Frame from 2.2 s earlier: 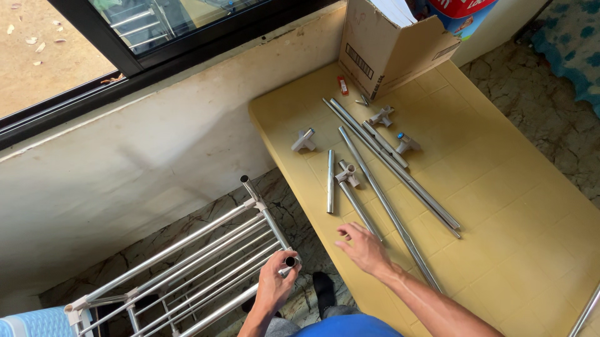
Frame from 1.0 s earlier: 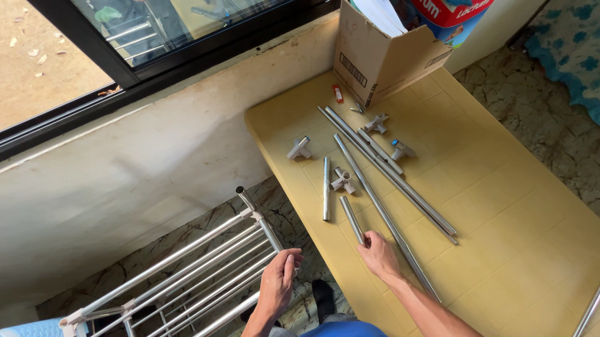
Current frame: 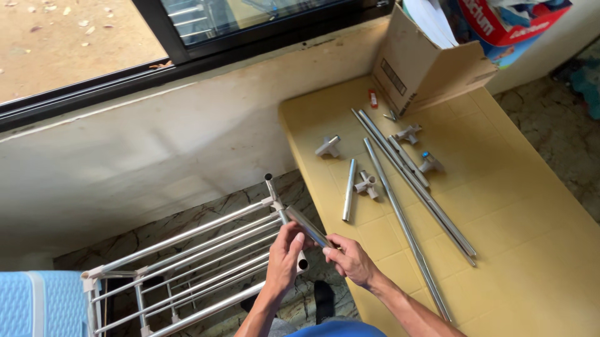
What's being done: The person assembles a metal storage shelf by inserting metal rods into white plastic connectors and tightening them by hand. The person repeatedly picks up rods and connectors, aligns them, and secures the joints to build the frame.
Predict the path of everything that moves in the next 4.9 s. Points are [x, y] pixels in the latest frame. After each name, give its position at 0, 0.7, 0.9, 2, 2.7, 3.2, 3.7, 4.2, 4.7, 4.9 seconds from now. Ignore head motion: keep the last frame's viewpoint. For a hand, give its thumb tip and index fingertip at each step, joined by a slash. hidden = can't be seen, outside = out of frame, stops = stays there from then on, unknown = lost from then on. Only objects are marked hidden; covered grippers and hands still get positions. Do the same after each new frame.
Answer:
short metal tube: [311, 229] [272, 225] [256, 223] [180, 241] [187, 237] [168, 250] [75, 267] [51, 268] stops
left hand: [301, 236]/[304, 224] [239, 226]/[234, 212] [214, 234]/[222, 225] [153, 259]/[166, 252] [185, 263]/[173, 247] [176, 259]/[170, 245] [87, 268]/[82, 263] [67, 263]/[65, 254] [71, 268]/[67, 254] [76, 266]/[68, 258]
right hand: [326, 249]/[318, 247] [303, 233]/[298, 219] [281, 222]/[279, 212] [192, 228]/[194, 227] [195, 221]/[198, 222] [164, 251]/[172, 245] [97, 274]/[107, 258] [103, 269]/[111, 262] [33, 279]/[32, 261] [30, 275]/[33, 265]

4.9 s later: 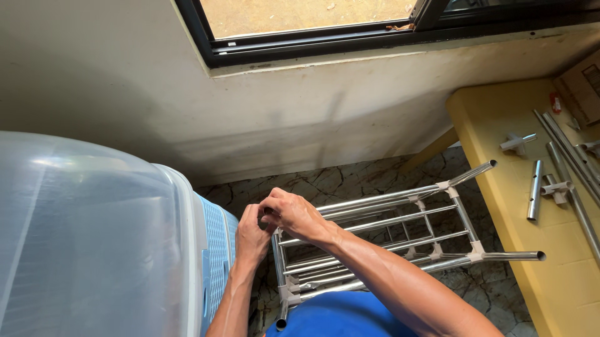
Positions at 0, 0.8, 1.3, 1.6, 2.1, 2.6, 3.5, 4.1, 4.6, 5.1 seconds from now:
left hand: [277, 219]/[267, 209] [272, 218]/[269, 207] [271, 219]/[267, 208] [272, 220]/[268, 209] [272, 218]/[264, 211] [268, 219]/[269, 208] [271, 215]/[261, 202] [265, 214]/[262, 204] [267, 214]/[259, 210] [271, 217]/[259, 208]

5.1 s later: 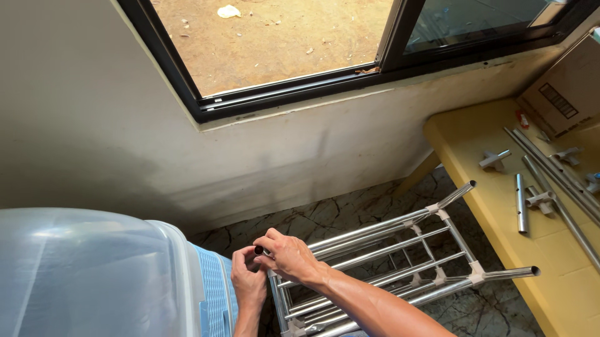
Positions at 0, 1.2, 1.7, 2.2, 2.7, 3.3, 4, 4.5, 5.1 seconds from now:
left hand: [267, 256]/[255, 248] [263, 253]/[258, 249] [266, 253]/[259, 246] [270, 255]/[260, 246] [266, 253]/[258, 246] [264, 252]/[257, 245] [267, 252]/[259, 242] [269, 253]/[262, 242] [270, 254]/[265, 241]
right hand: [257, 262]/[257, 247] [258, 257]/[251, 245] [257, 260]/[260, 247] [259, 259]/[260, 247] [256, 258]/[254, 247] [256, 256]/[256, 243] [253, 256]/[263, 244] [252, 257]/[267, 242] [256, 254]/[272, 240]

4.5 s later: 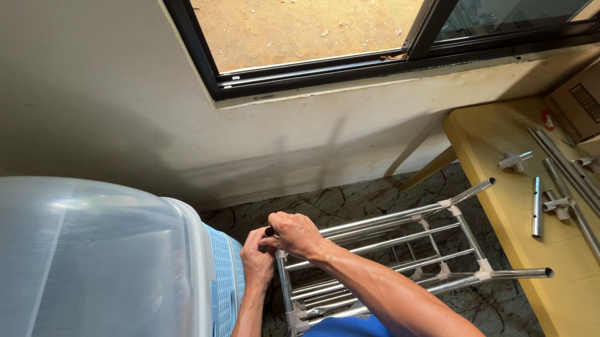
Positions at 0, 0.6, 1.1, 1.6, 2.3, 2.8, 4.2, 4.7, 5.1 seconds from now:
right hand: [262, 242]/[278, 228] [267, 239]/[283, 227] [267, 240]/[263, 225] [269, 242]/[264, 227] [269, 249]/[263, 227] [271, 248]/[271, 224] [270, 248]/[271, 223] [270, 239]/[269, 224] [267, 247]/[264, 221]

